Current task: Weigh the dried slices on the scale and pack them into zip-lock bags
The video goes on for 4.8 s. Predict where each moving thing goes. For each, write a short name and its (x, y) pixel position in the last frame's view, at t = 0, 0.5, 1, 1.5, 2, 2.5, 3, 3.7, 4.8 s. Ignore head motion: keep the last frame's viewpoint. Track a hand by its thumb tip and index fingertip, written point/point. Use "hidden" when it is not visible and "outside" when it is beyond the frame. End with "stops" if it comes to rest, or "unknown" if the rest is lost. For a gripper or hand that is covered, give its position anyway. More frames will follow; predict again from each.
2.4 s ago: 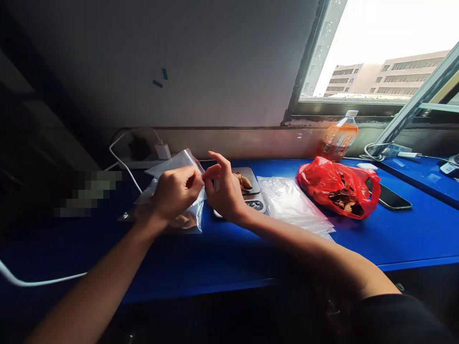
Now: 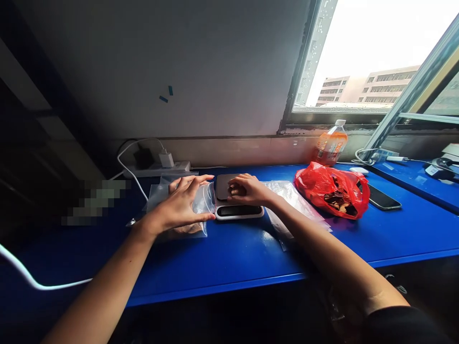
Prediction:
clear zip-lock bag: (194, 199) (192, 197) (193, 199) (191, 198) (182, 196) (202, 212) (224, 215) (226, 228) (189, 199)
bunch of brown dried slices: (237, 190) (247, 177) (224, 188) (222, 193) (221, 199) (219, 205) (229, 233) (232, 244) (194, 218)
left hand: (214, 217)/(213, 179) (218, 212)/(208, 169) (224, 211)/(211, 169) (220, 202)/(206, 167) (217, 198)/(200, 165) (195, 174)/(197, 167) (205, 185)/(203, 175) (222, 193)/(215, 186) (163, 166)/(163, 166)
right hand: (228, 200)/(228, 188) (245, 182)/(245, 181) (214, 187)/(218, 192) (203, 184)/(219, 189) (207, 195)/(209, 191) (227, 180)/(226, 183) (240, 179)/(240, 178) (223, 198)/(215, 185) (260, 185)/(248, 183)

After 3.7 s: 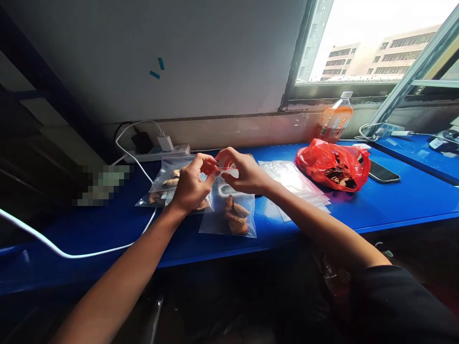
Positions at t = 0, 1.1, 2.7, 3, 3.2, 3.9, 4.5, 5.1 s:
clear zip-lock bag: (229, 204) (191, 178) (193, 187) stops
bunch of brown dried slices: (236, 216) (199, 194) (193, 197) stops
bunch of dark and tan dried slices: hidden hidden hidden hidden hidden hidden (345, 158) (358, 153)
left hand: (223, 171)/(217, 164) (163, 145)/(162, 146) (182, 164)/(186, 161) (182, 164)/(186, 163) (182, 164)/(186, 163) (184, 165)/(188, 164) stops
right hand: (225, 176)/(216, 164) (261, 163)/(249, 160) unknown

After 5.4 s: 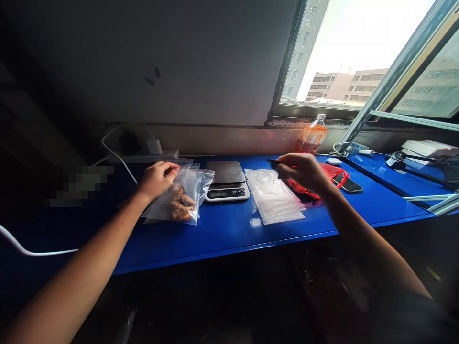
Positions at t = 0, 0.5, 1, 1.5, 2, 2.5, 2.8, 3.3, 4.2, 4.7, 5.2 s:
clear zip-lock bag: (181, 195) (171, 194) (164, 193) stops
bunch of brown dried slices: (181, 204) (169, 203) (163, 207) stops
red plastic bag of dried slices: (316, 183) (316, 183) (316, 183) (316, 183) (316, 183) (316, 183) (316, 183) (316, 183) (309, 175) (309, 175) (307, 165)
bunch of dark and tan dried slices: (278, 165) (227, 170) stops
left hand: (178, 171)/(180, 171) (176, 179)/(174, 169) (186, 163)/(186, 159) (193, 176)/(193, 174) (194, 178)/(194, 175) (194, 178)/(194, 176) (193, 176)/(194, 176) (191, 176)/(191, 178) (190, 174)/(193, 178) unknown
right hand: (277, 169)/(276, 169) (225, 168)/(224, 170) (256, 145)/(260, 154) (257, 165)/(256, 169) (264, 160)/(260, 160) (325, 186)/(320, 186) (329, 192)/(325, 192) (320, 188)/(322, 191) (325, 193)/(322, 194) (315, 189)/(320, 192) (309, 191)/(299, 188)

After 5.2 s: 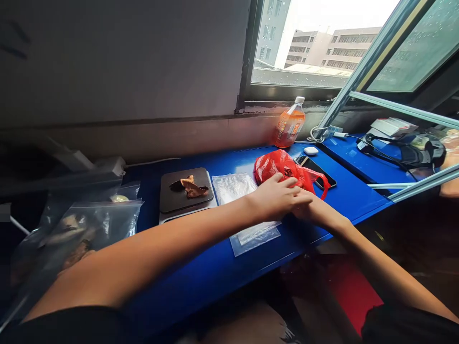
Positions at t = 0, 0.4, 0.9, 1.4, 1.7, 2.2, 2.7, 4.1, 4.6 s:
red plastic bag of dried slices: (283, 172) (290, 179) (283, 178) (287, 177) (285, 177) (285, 178) (280, 177) (287, 176) (284, 181)
left hand: (294, 205)/(307, 203) (268, 189)/(267, 196) (260, 196)/(261, 197) (264, 180)/(273, 163) (253, 182)/(265, 162) (257, 179)/(269, 162) (255, 182)/(270, 164) (260, 169)/(272, 164) (265, 161)/(283, 161)
right hand: (286, 201)/(276, 196) (302, 195)/(298, 195) (299, 184)/(294, 175) (284, 197)/(272, 193) (288, 194)/(282, 194) (291, 188)/(287, 190) (290, 183)/(285, 187) (282, 177)/(268, 177) unknown

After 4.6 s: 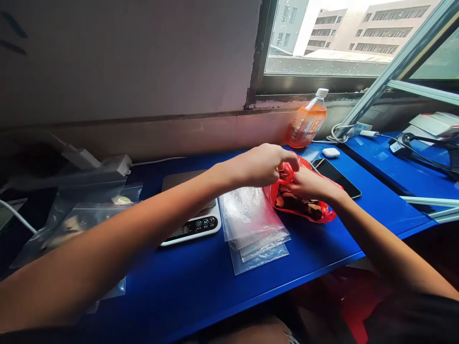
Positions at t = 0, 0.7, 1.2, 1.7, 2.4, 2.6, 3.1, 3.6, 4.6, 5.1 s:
red plastic bag of dried slices: (298, 194) (295, 187) (297, 182) (298, 182) (301, 186) (300, 184) (302, 183) (309, 185) (304, 186) (303, 187)
small tan dried piece: hidden hidden hidden hidden hidden hidden (299, 170) (276, 216) (209, 241) (172, 239)
left hand: (277, 169)/(299, 169) (264, 148)/(265, 156) (258, 143)/(257, 150) (268, 147)/(267, 155) (270, 152)/(277, 159) (270, 151)/(269, 158) (264, 154)/(262, 159) (274, 211)/(273, 208) (208, 247)/(204, 257) (167, 242)/(171, 245)

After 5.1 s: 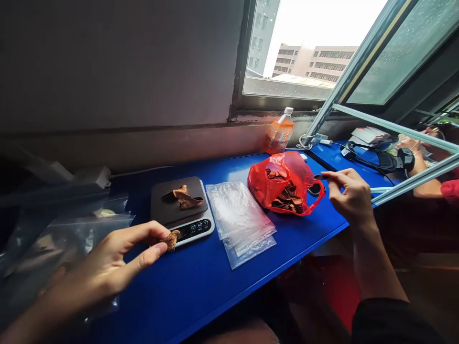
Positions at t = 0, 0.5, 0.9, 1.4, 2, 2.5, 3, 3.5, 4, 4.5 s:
small tan dried piece: (172, 240) (119, 243) (128, 247) (123, 219) (113, 210) (133, 219) (131, 218) (161, 211) stops
thin dark dried sliver: (318, 177) (210, 189) (189, 190) (189, 193) (189, 193) (189, 193) (193, 192) (219, 183) (215, 189) (187, 213)
left hand: (169, 241)/(171, 247) (124, 249)/(128, 249) (129, 255)/(131, 257) (123, 225)/(126, 224) (112, 222)/(113, 216) (128, 228)/(133, 223) (129, 229)/(130, 227) (152, 215)/(160, 214) (129, 223)/(141, 218) (152, 236)/(164, 224)
right hand: (329, 181)/(320, 174) (226, 188)/(218, 193) (199, 189)/(194, 192) (229, 182)/(227, 181) (228, 187)/(221, 187) (208, 198)/(201, 199) (199, 189)/(200, 191) (226, 184)/(226, 187) (224, 188)/(222, 189) (204, 212)/(197, 214)

